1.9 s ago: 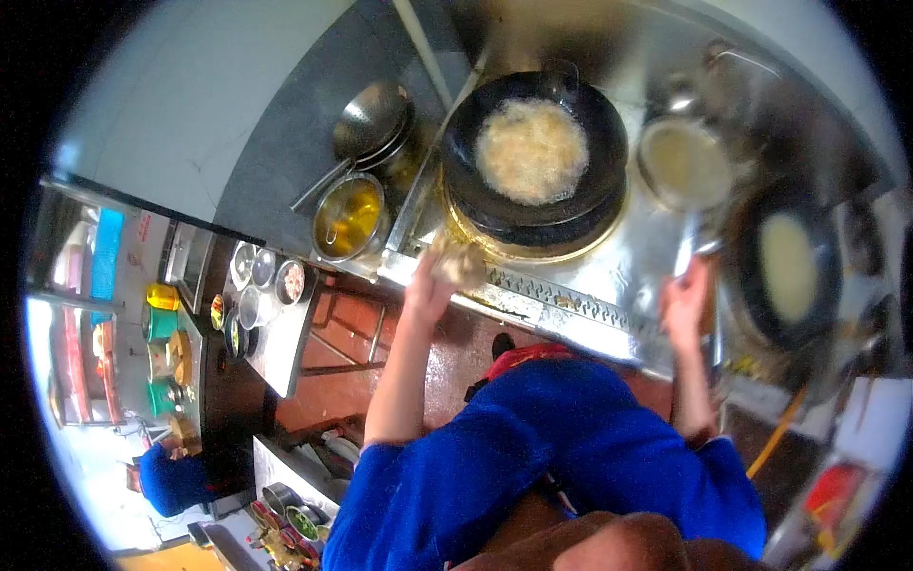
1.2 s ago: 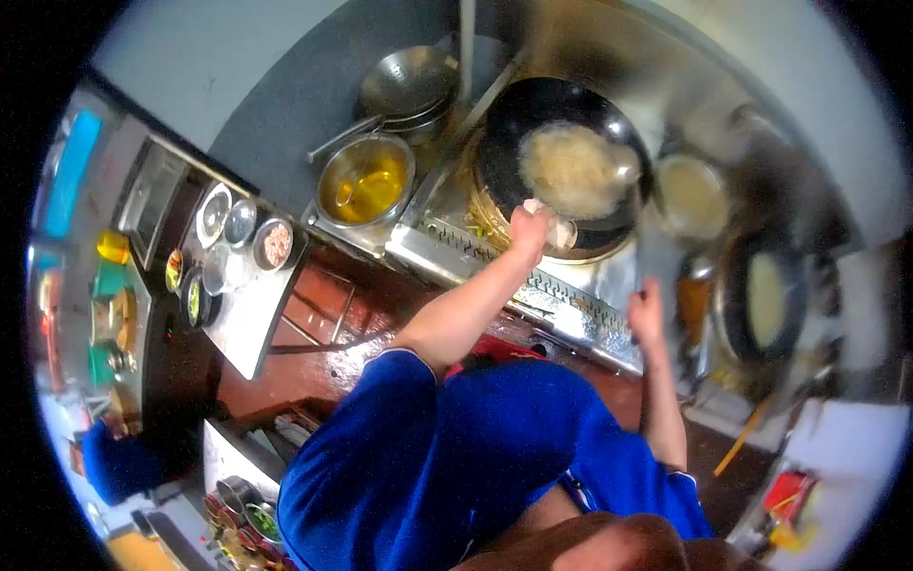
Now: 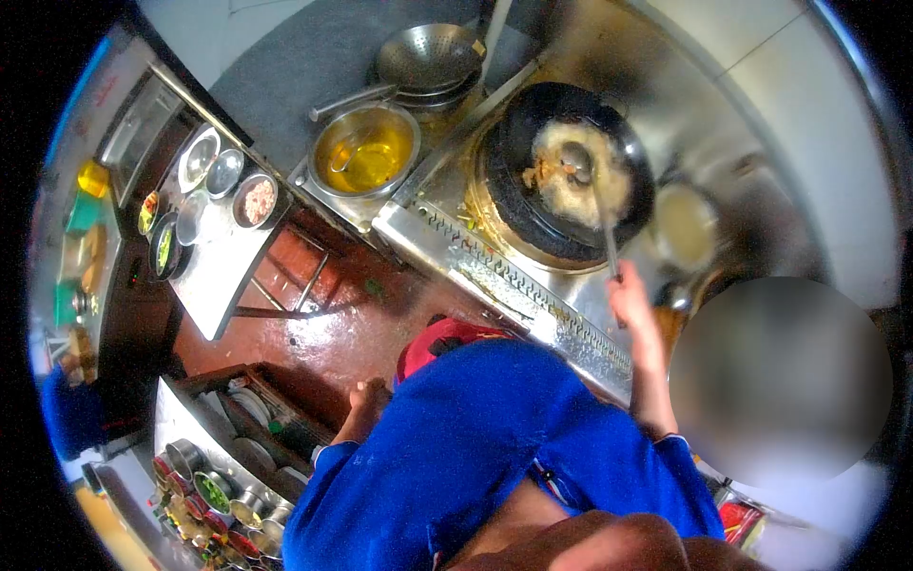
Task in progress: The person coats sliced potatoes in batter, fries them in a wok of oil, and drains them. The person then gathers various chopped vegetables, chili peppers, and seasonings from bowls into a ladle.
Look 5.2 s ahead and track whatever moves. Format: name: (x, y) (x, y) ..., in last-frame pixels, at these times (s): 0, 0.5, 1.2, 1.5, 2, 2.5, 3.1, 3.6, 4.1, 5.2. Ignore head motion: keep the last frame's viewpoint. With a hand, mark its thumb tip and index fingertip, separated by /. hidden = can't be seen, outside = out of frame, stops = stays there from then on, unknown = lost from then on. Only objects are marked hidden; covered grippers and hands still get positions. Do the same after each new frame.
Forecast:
long-handled steel ladle: (601, 211) (596, 237) (589, 226) (631, 195) (581, 225) (587, 228) (623, 209) (543, 79) (528, 15) (613, 240)
crumpled beige cloth: (379, 393) (375, 379) (378, 374) (377, 374) (378, 385) (378, 376) (376, 393) (374, 382) (380, 398) (376, 407)
left hand: (375, 379)/(380, 378) (363, 363)/(368, 362) (364, 357)/(374, 357) (368, 358)/(374, 358) (373, 370)/(375, 372) (374, 360)/(377, 361) (364, 377)/(372, 375) (366, 366)/(371, 367) (369, 383)/(373, 384) (372, 396)/(371, 399)
right hand: (611, 282)/(617, 263) (597, 267)/(600, 260) (618, 314)/(622, 290) (626, 263)/(636, 246) (611, 298)/(612, 285) (613, 313)/(617, 289) (606, 293)/(619, 273) (612, 163)/(599, 129) (609, 36)/(584, 26) (610, 264)/(614, 239)

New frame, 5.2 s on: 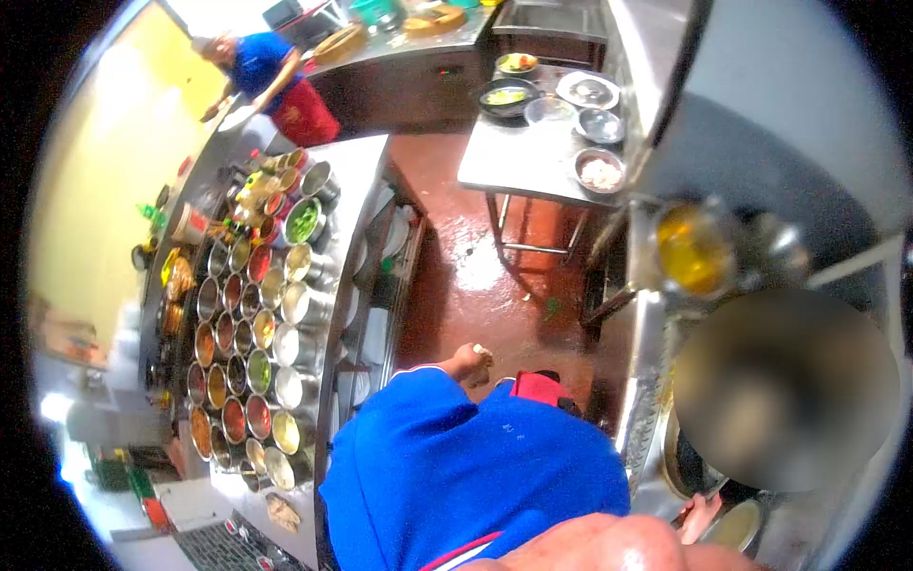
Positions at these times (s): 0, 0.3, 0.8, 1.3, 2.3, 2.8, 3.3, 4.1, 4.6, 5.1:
long-handled steel ladle: (718, 488) (728, 481) (744, 468) (718, 469) (730, 477) (729, 479) (722, 485) (728, 495) (749, 485) (743, 455)
crumpled beige cloth: (479, 365) (475, 373) (496, 358) (487, 363) (494, 360) (499, 360) (526, 353) (673, 338) stops
left hand: (489, 358)/(484, 358) (481, 364)/(478, 363) (504, 349)/(501, 349) (496, 355)/(494, 354) (504, 349)/(499, 350) (508, 353)/(506, 355) (540, 346)/(534, 345) (660, 354)/(670, 348) stops
right hand: (700, 497)/(717, 489) (694, 505)/(715, 494) (700, 506)/(721, 498) (695, 505)/(700, 501) (661, 508)/(686, 504) (662, 508)/(689, 504) (658, 511)/(686, 506) (654, 558)/(681, 547) (698, 499)/(716, 501) (695, 490)/(710, 484)

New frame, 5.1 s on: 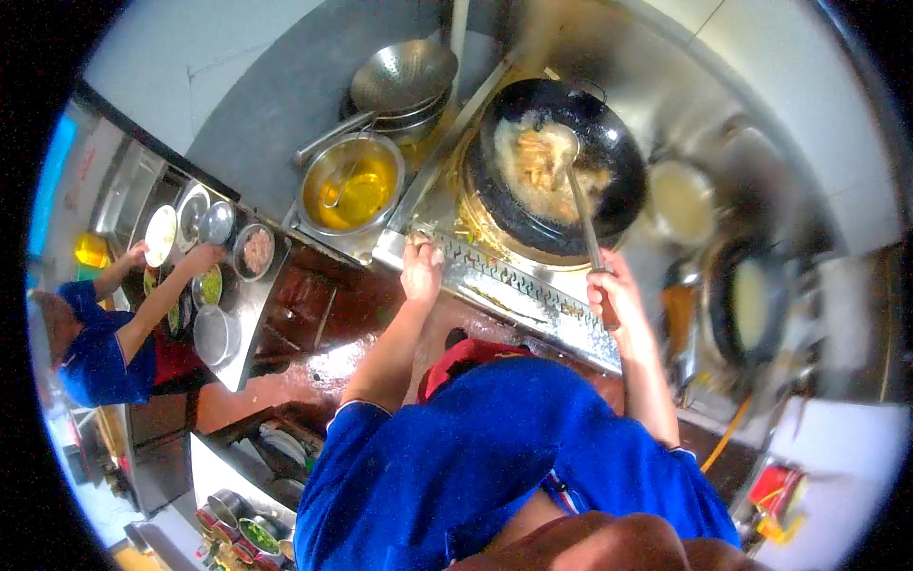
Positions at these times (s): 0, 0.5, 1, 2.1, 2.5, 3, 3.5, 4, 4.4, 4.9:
long-handled steel ladle: (581, 203) (647, 235) (625, 319) hidden hidden (628, 246) stops
crumpled beige cloth: (424, 244) (423, 245) (424, 249) (336, 391) hidden hidden hidden hidden hidden hidden
perforated steel strainer with handle: (404, 77) (404, 77) (404, 77) (404, 77) (408, 78) (473, 74) (624, 146) (572, 152) (581, 138) (628, 137)
left hand: (435, 262)/(433, 248) (433, 263)/(432, 247) (432, 268)/(434, 251) (325, 377)/(336, 378) unknown
right hand: (594, 279)/(598, 252) (623, 310)/(644, 282) (600, 370)/(620, 351) (364, 220)/(375, 210) (322, 123)/(320, 131) (470, 195)/(476, 185) (635, 244)/(647, 240) (590, 238)/(592, 238) (616, 255)/(623, 239) (658, 239)/(667, 230)

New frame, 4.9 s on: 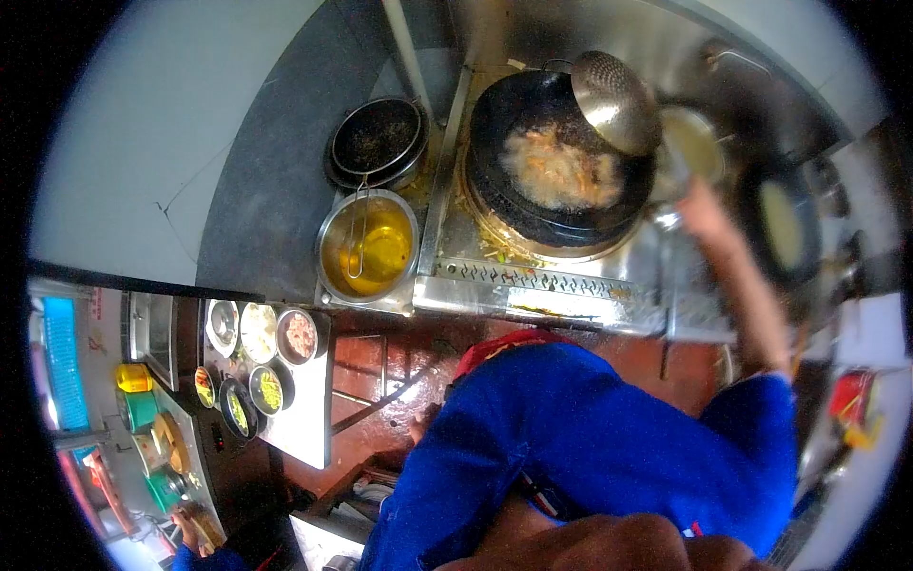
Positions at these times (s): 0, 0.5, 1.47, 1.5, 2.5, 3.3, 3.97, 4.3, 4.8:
crumpled beige cloth: hidden hidden hidden hidden hidden (428, 451) (416, 469) (434, 461) (423, 312)
perforated steel strainer with handle: (615, 103) (565, 143) (613, 127) (612, 130) (536, 152) (446, 103) (369, 142) (367, 149) (367, 149)
fried meat pieces: (561, 170) (537, 146) (612, 138) (611, 143) (516, 154) (436, 121) (363, 148) (369, 156) (369, 156)
right hand: (682, 204)/(687, 192) (616, 220)/(617, 221) (687, 211)/(687, 203) (685, 214)/(685, 207) (612, 245)/(601, 242) (479, 214)/(469, 213) (353, 248)/(353, 255) (475, 401)/(472, 394) (637, 428)/(640, 419)

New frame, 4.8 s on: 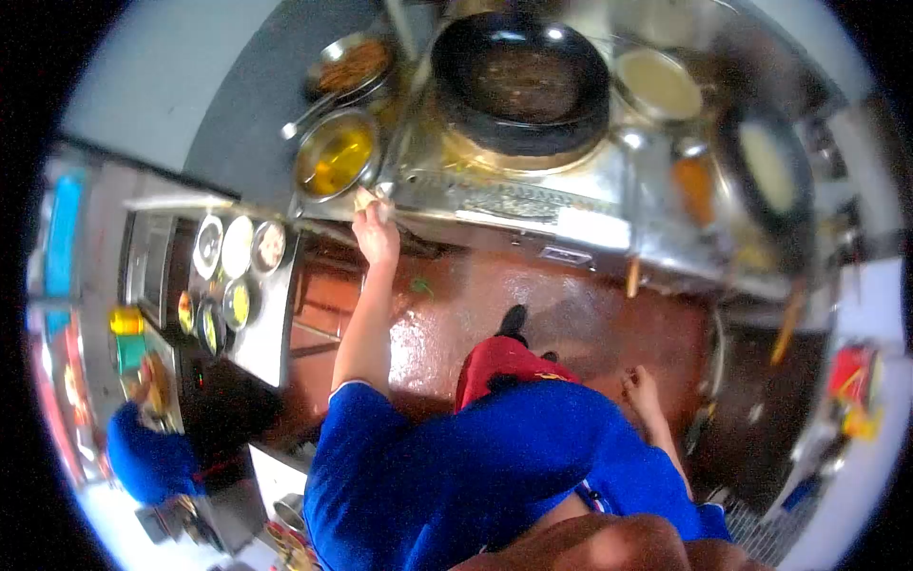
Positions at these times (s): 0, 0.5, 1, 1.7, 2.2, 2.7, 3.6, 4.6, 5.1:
crumpled beige cloth: (371, 203) (395, 202) (483, 218) stops
steel bowl of potato slices: (874, 385) (874, 385) (874, 385) (871, 390) (836, 353) (839, 386) (844, 385) (865, 416) (849, 481)
left hand: (387, 222)/(377, 213) (395, 215)/(388, 188) (677, 269)/(675, 255) (826, 356)/(822, 344) (817, 373)/(813, 357) (809, 395)/(805, 392) (820, 393)/(817, 386) (840, 430)/(838, 417) (824, 497)/(827, 473)
right hand: (624, 379)/(629, 370) (631, 404)/(636, 399) (799, 420)/(794, 419) (850, 407)/(849, 402) (846, 391)/(844, 385) (827, 361)/(819, 360) (860, 367)/(856, 363) (855, 390)/(857, 371) (830, 460)/(842, 434)

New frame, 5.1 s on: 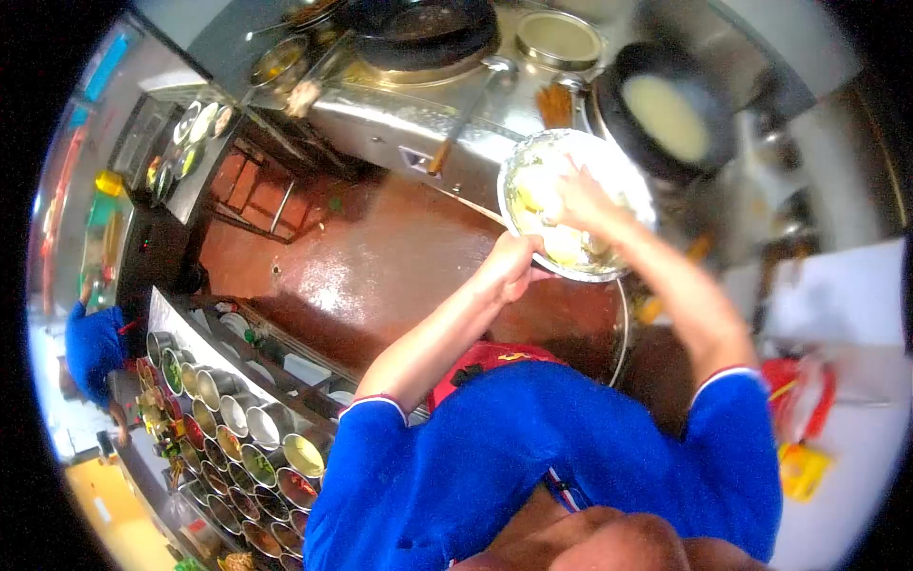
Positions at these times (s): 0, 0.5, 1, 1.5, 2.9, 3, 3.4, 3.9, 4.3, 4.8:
steel bowl of potato slices: (575, 204) (490, 125) (481, 93) (472, 84) (467, 81) (465, 79) (453, 81) (444, 82) (445, 89) (426, 82)
left hand: (551, 243)/(556, 225) (474, 164)/(478, 150) (470, 125)/(472, 118) (451, 110)/(458, 104) (452, 105)/(458, 101) (446, 107)/(452, 102) (440, 107)/(443, 102) (428, 109)/(434, 104) (430, 113)/(437, 108) (416, 109)/(418, 101)
right hand: (552, 209)/(542, 166) (507, 124)/(499, 110) (486, 92)/(477, 78) (455, 92)/(457, 80) (450, 103)/(439, 91) (461, 99)/(451, 88) (451, 117)/(451, 88) (466, 70)/(475, 69) (440, 123)/(424, 109) (424, 104)/(420, 89)

